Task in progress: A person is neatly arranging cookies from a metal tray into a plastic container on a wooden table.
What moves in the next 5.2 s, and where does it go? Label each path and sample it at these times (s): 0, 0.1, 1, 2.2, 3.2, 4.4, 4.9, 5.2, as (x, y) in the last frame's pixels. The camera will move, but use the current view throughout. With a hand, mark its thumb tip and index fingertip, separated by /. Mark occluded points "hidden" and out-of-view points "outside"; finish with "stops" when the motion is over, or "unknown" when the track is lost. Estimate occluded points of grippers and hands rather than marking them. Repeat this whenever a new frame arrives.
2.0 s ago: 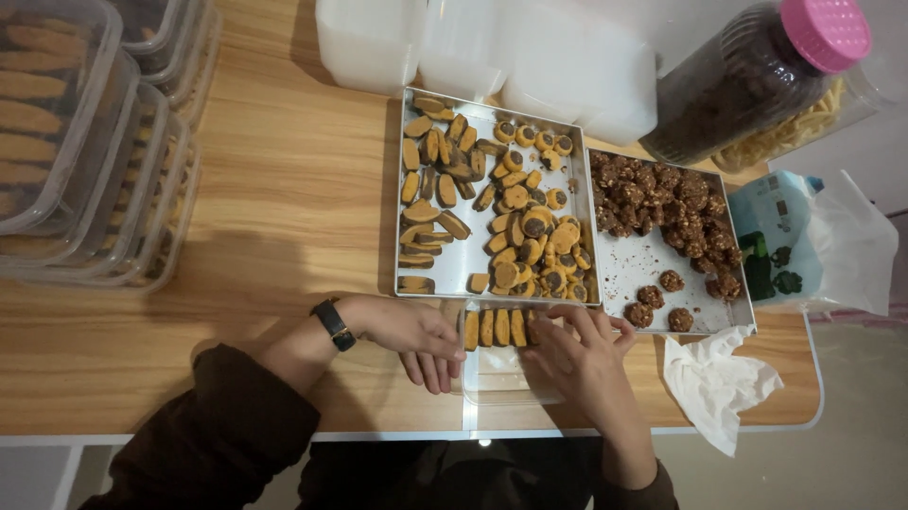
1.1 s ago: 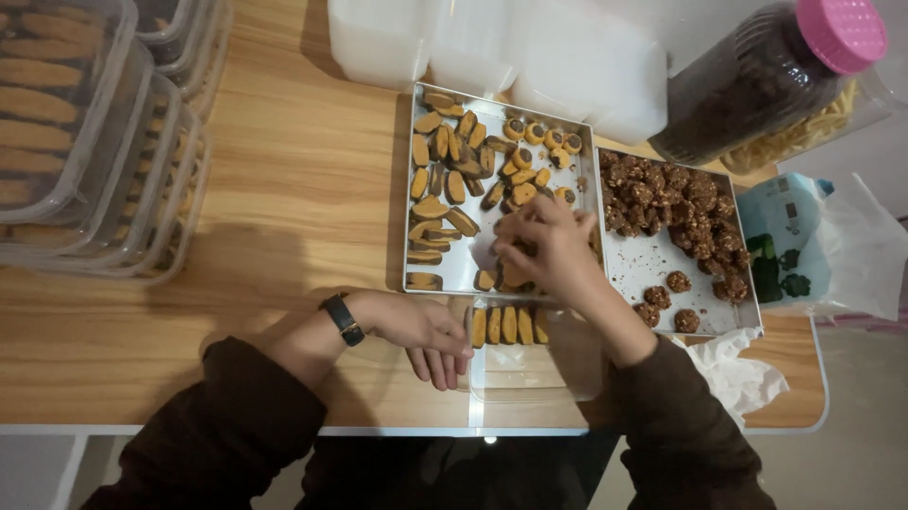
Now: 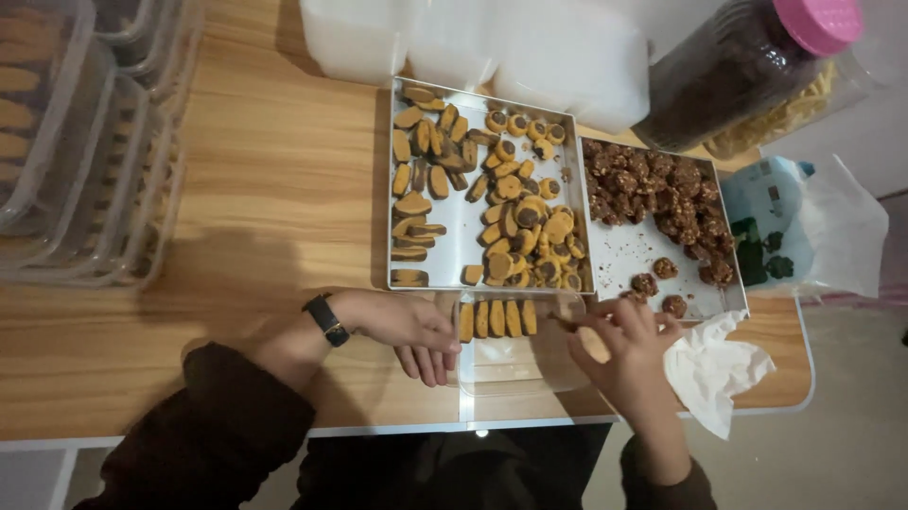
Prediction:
oblong orange-and-brown cookie: (562, 323) (555, 320) (543, 316) stops
right hand: (568, 338)/(577, 324) (562, 329)/(571, 325) (552, 342)/(551, 307) (546, 339)/(551, 309) (553, 349)/(545, 313) (497, 361)/(501, 322) (494, 360)/(497, 319) (497, 362)/(493, 320)

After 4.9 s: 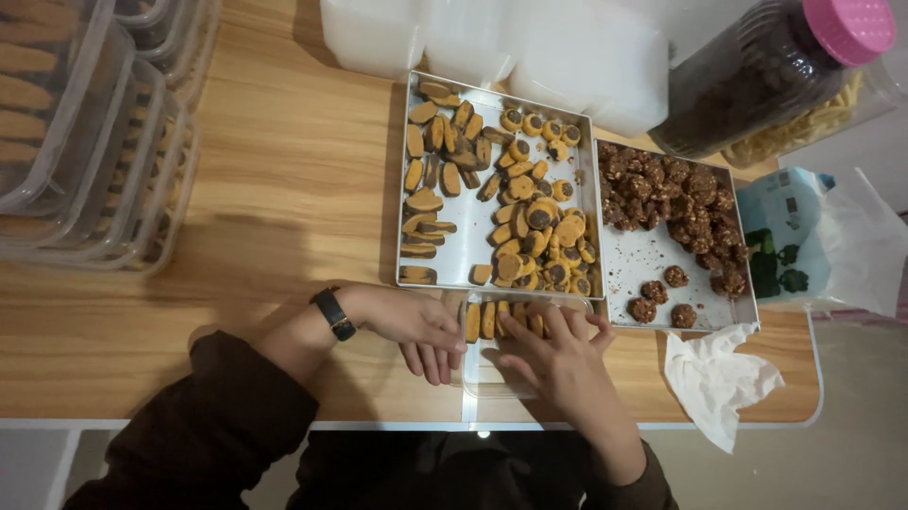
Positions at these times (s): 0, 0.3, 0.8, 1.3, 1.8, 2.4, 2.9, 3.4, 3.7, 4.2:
oblong orange-and-brown cookie: (424, 201) (424, 201) (424, 201) (428, 199) (580, 322) (571, 326) stops
right hand: (499, 361)/(504, 320) (502, 364)/(500, 321) (469, 233)/(466, 216) (436, 212)/(440, 197) (596, 326)/(598, 316) (583, 348)/(589, 328) (572, 345)/(574, 325) stops

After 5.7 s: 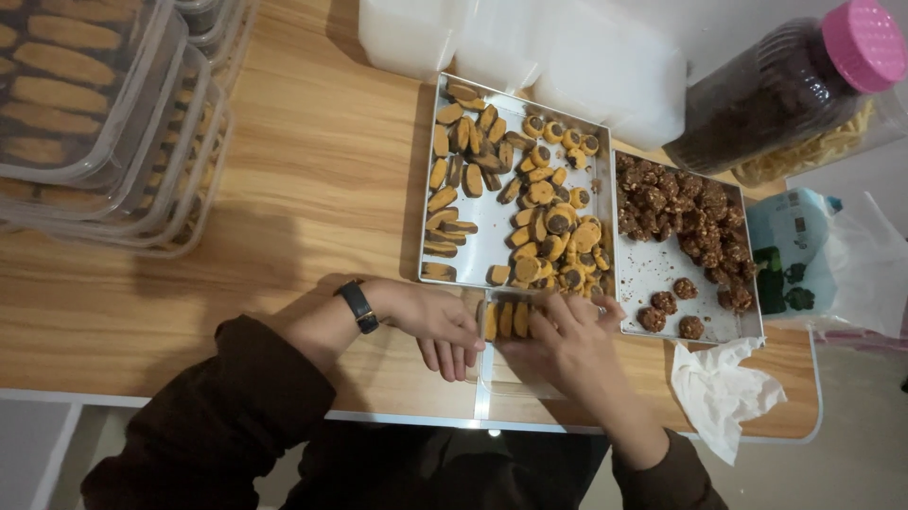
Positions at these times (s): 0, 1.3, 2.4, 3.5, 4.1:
oblong orange-and-brown cookie: (460, 227) (458, 229) (523, 369) (501, 383) (491, 381)
right hand: (506, 347)/(536, 330) (473, 239)/(477, 226) (527, 374)/(535, 375) (507, 399)/(498, 371) (507, 398)/(515, 375)

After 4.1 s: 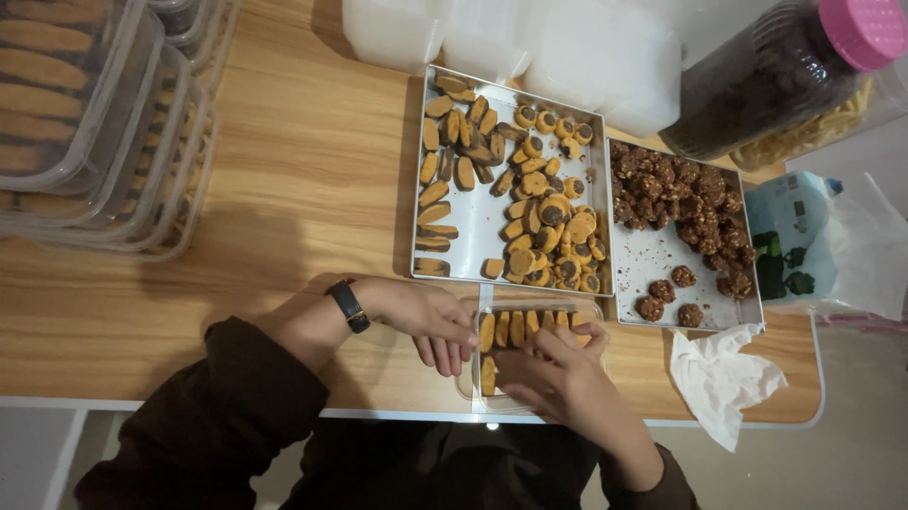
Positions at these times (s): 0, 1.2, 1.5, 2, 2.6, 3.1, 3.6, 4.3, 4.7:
oblong orange-and-brown cookie: (438, 231) (438, 231) (438, 231) (438, 231) (438, 231) (438, 231) (438, 231) (467, 238) (519, 366)
left hand: (481, 339)/(465, 362) (481, 341)/(469, 364) (483, 341)/(469, 366) (481, 342)/(469, 365) (482, 340)/(469, 365) (481, 338)/(469, 365) (481, 335)/(472, 363) (476, 319)/(464, 355) (483, 318)/(462, 361)
right hand: (505, 391)/(512, 368) (508, 355)/(509, 324) (503, 356)/(505, 329) (521, 360)/(525, 326) (503, 352)/(510, 334) (524, 357)/(518, 329) (469, 247)/(468, 227) (483, 245)/(489, 236) (532, 386)/(537, 372)

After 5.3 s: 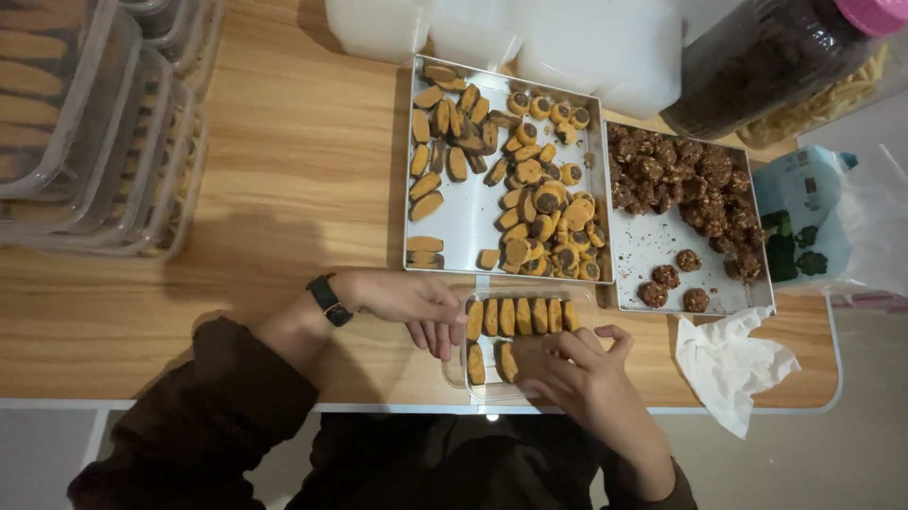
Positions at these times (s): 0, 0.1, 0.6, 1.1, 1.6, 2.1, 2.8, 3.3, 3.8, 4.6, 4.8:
left hand: (469, 318)/(455, 347) (468, 318)/(454, 347) (468, 318)/(455, 347) (469, 317)/(455, 348) (468, 317)/(455, 348) (464, 322)/(451, 351) (364, 143)/(386, 178) (354, 160)/(352, 124) (364, 162)/(366, 136) (371, 172)/(377, 151) (371, 171)/(376, 152)
right hand: (524, 385)/(532, 373) (521, 382)/(520, 365) (505, 383)/(498, 346) (503, 384)/(496, 345) (509, 382)/(504, 344) (594, 335)/(604, 311) (640, 337)/(656, 313) (635, 313)/(646, 283) (509, 231)/(504, 218) (463, 181)/(465, 163) (469, 159)/(474, 150)

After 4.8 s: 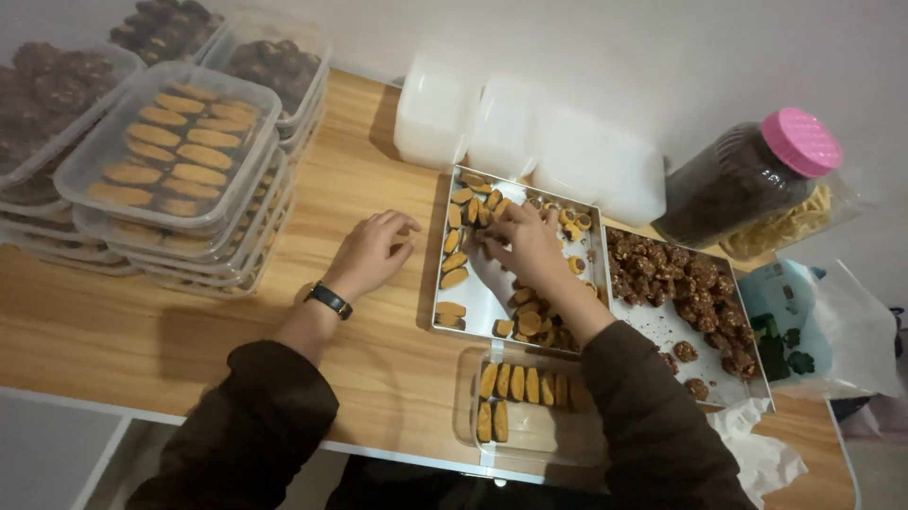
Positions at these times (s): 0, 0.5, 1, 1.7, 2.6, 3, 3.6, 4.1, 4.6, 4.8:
oblong orange-and-brown cookie: (479, 249) (479, 249) (479, 249) (479, 249) (479, 249) (479, 249) (475, 270) (523, 376) (524, 428) (523, 425)
left hand: (410, 245)/(416, 232) (413, 245)/(418, 234) (414, 251)/(418, 236) (419, 257)/(423, 244) (419, 262)/(423, 251) stops
right hand: (489, 245)/(493, 238) (499, 254)/(499, 245) (501, 266)/(494, 261) (575, 293)/(569, 282) (523, 282)/(512, 274) (480, 268)/(487, 256) (474, 290)/(484, 262) (535, 398)/(532, 365) (532, 448)/(526, 409) (542, 450)/(534, 407)

